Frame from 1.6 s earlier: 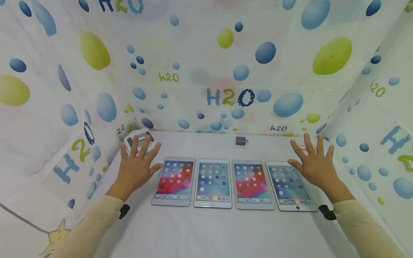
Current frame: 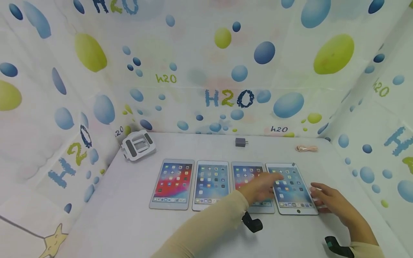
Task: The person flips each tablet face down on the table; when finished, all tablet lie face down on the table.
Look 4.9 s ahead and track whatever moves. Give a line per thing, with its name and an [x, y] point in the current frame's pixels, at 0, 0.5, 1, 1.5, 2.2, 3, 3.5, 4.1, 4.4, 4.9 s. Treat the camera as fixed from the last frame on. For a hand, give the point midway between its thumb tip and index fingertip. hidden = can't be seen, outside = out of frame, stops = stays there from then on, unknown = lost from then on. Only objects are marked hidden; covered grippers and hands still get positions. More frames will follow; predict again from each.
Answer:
white and gold tablet: [291, 188] [293, 187] [288, 181] [276, 174] [292, 185] stops
left hand: [276, 178] [273, 178] [278, 175] [277, 176] [273, 182] [271, 182] [272, 183] [235, 173] [231, 177] [234, 179]
right hand: [306, 188] [306, 184] [296, 180] [281, 183] [295, 187] [297, 189] [297, 189] [277, 180] [266, 185] [267, 184]

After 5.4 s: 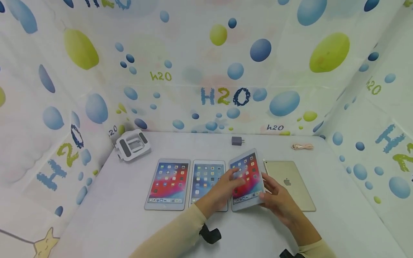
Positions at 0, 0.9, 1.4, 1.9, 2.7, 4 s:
left hand: [237, 174] [233, 167] [233, 175] [232, 182] [231, 178] [194, 176]
right hand: [255, 183] [236, 189] [249, 191] [252, 195] [253, 200] [224, 183]

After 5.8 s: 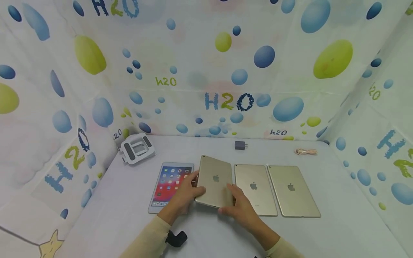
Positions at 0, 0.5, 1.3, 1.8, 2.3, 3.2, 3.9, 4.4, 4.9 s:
left hand: [200, 180] [200, 190] [198, 188] [198, 187] [167, 173] [166, 177] [171, 177] [167, 175] [160, 170]
right hand: [218, 196] [220, 200] [222, 204] [220, 208] [191, 187] [183, 190] [167, 189] [167, 192] [178, 191]

